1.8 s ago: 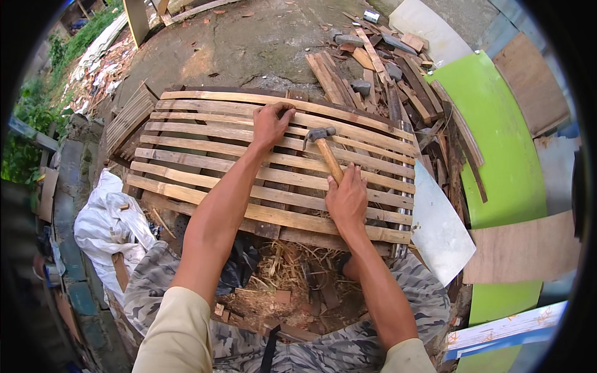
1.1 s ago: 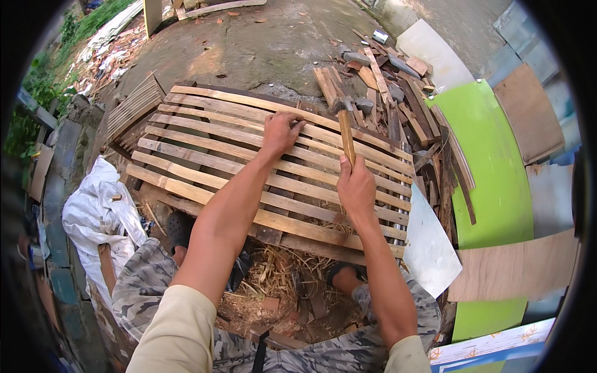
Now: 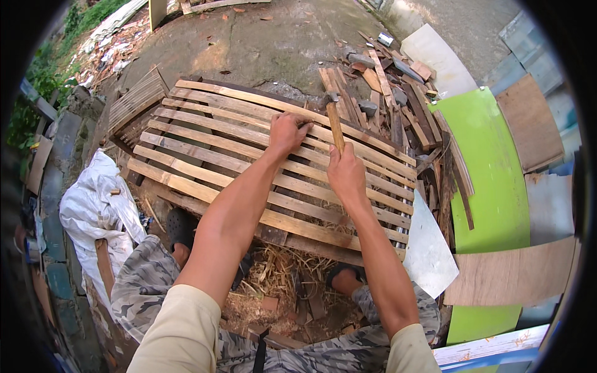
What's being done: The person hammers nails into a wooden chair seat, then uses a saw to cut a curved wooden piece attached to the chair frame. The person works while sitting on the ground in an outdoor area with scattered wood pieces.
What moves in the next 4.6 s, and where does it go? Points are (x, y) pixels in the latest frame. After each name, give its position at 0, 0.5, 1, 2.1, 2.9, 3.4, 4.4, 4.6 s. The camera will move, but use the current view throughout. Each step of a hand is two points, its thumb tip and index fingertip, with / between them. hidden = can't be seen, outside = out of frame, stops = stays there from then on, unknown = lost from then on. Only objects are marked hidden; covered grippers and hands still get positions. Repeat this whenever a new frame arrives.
claw hammer with wooden handle: (334, 119) (329, 128) (335, 127) (349, 117) (335, 128) (281, 161) (246, 237) (238, 238)
left hand: (312, 125)/(308, 121) (313, 128)/(311, 124) (280, 146)/(273, 125) (267, 193)/(261, 166) (203, 228)/(198, 221) (233, 257)/(231, 254) (238, 257)/(236, 254) (232, 254)/(231, 253)
right hand: (331, 148)/(340, 154) (330, 152)/(339, 158) (333, 148)/(342, 154) (333, 142)/(341, 148) (331, 148)/(340, 156) (279, 188)/(294, 192) (266, 250)/(275, 242) (258, 251)/(266, 243)

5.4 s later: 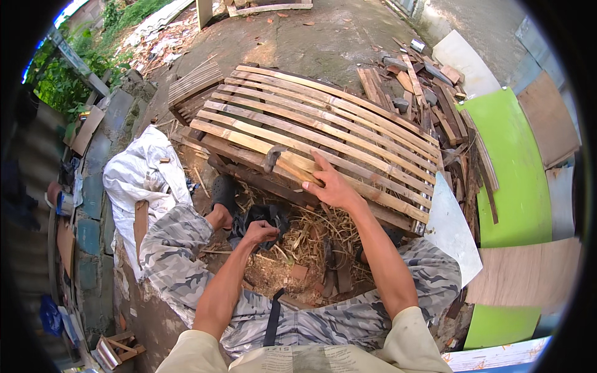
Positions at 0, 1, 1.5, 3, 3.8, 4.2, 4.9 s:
claw hammer with wooden handle: (291, 169) (373, 144) (375, 147) (367, 85) (370, 93) (370, 90) (369, 82)
left hand: (278, 228)/(273, 231) (349, 93)/(345, 92) (351, 98)/(348, 97) (352, 101)/(352, 99) (352, 102)/(351, 100) (352, 101)/(352, 98) (346, 108)/(345, 98)
right hand: (304, 185)/(315, 186) (370, 163)/(375, 163) (373, 165)/(377, 166) (365, 108)/(373, 111) (366, 115)/(375, 117) (367, 109)/(375, 115) (369, 101)/(378, 104)

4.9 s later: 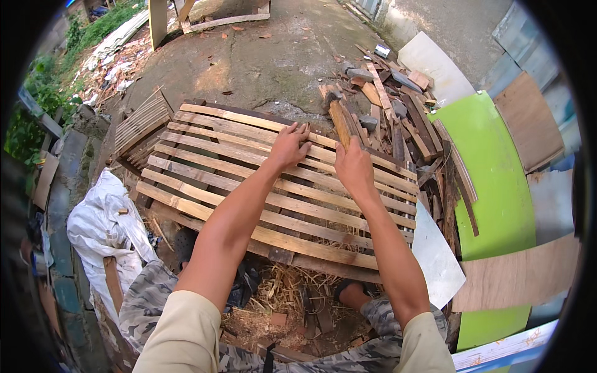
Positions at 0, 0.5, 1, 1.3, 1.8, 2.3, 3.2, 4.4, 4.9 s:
claw hammer with wooden handle: (338, 118) (335, 136) (336, 135) (350, 116) (340, 130) (334, 149) (331, 153) (333, 172) (351, 123)
left hand: (310, 146)/(308, 133) (288, 168)/(279, 144) (288, 168)/(279, 145) unknown
right hand: (337, 144)/(348, 145) (338, 155)/(348, 154) (339, 153)/(349, 154) (339, 141)/(348, 143) (343, 149)/(351, 153) (337, 159)/(348, 159) (332, 172)/(343, 175) (330, 199)/(339, 202) (339, 155)/(348, 159)

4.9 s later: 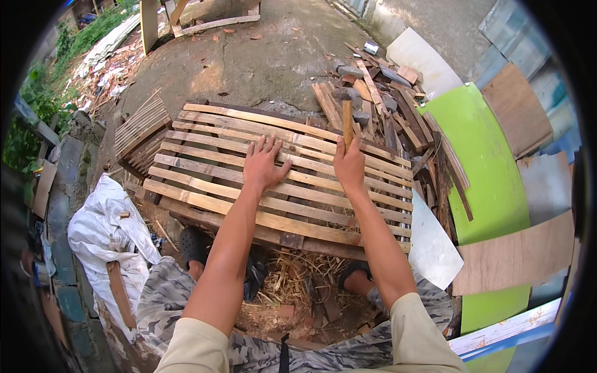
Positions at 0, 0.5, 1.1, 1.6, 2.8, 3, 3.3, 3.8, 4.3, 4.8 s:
claw hammer with wooden handle: (347, 117) (333, 137) (336, 175) (324, 289) (306, 314) stops
wooden chair frame with bamboo slats: (286, 175) (286, 175) (286, 175) (286, 175) (286, 178) (291, 179) (290, 178) (286, 179) (281, 192) (337, 199)
left hand: (292, 162)/(282, 140) (292, 162)/(282, 141) (291, 172)/(278, 149) (281, 241)/(274, 212) (283, 249)/(267, 237) (285, 244)/(271, 239) (254, 225)/(253, 225) (254, 213)/(234, 221) (236, 215)/(216, 219) (265, 188)/(254, 182)
right hand: (338, 146)/(346, 150) (331, 153)/(340, 154) (340, 196)/(350, 198) (334, 297)/(342, 292) (388, 243)/(389, 246) (418, 220)/(419, 225) (416, 206)/(410, 218) (408, 206)/(395, 205) (409, 224)/(399, 220) (478, 257)/(468, 242)

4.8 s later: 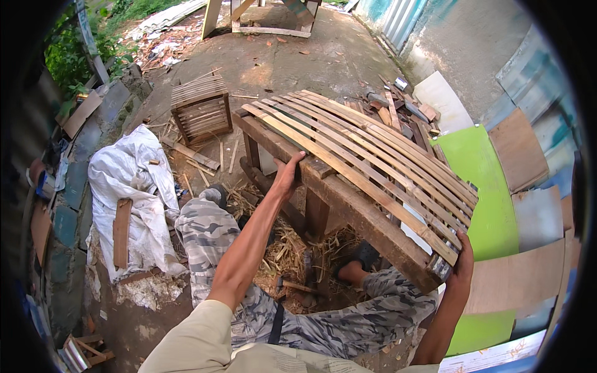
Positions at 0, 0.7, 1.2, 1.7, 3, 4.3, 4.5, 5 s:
wooden chair frame with bamboo slats: (350, 177) (352, 155) (333, 97) (316, 72) (311, 76) (317, 88) (311, 85) (315, 83)
left hand: (300, 150)/(288, 152) (260, 112)/(275, 126) (288, 145)/(258, 130) (280, 117)/(251, 101) (232, 110)/(242, 114) (252, 95)/(248, 101) (245, 92)/(243, 95) (243, 99)/(251, 102)
right hand: (460, 229)/(452, 222) (439, 171)/(419, 153) (382, 14)/(353, 40) (363, 126)/(378, 130) (377, 133)/(373, 138) (380, 124)/(380, 130) (377, 126)/(377, 132) (370, 122)/(388, 133)

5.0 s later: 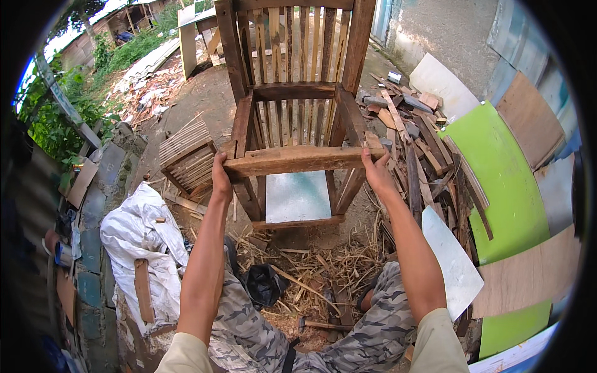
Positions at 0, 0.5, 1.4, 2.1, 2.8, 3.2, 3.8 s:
left hand: (220, 152)/(232, 151) (227, 152)/(238, 153) (303, 173)/(297, 151) (319, 176)/(307, 146) (287, 166)/(270, 156) (250, 140)/(225, 135) (250, 143)/(230, 156)
right hand: (363, 145)/(388, 149) (371, 143)/(392, 142) (378, 146)/(379, 136) (387, 146)/(385, 141) (380, 137)/(384, 143) (371, 137)/(373, 147) (367, 138)/(369, 140)

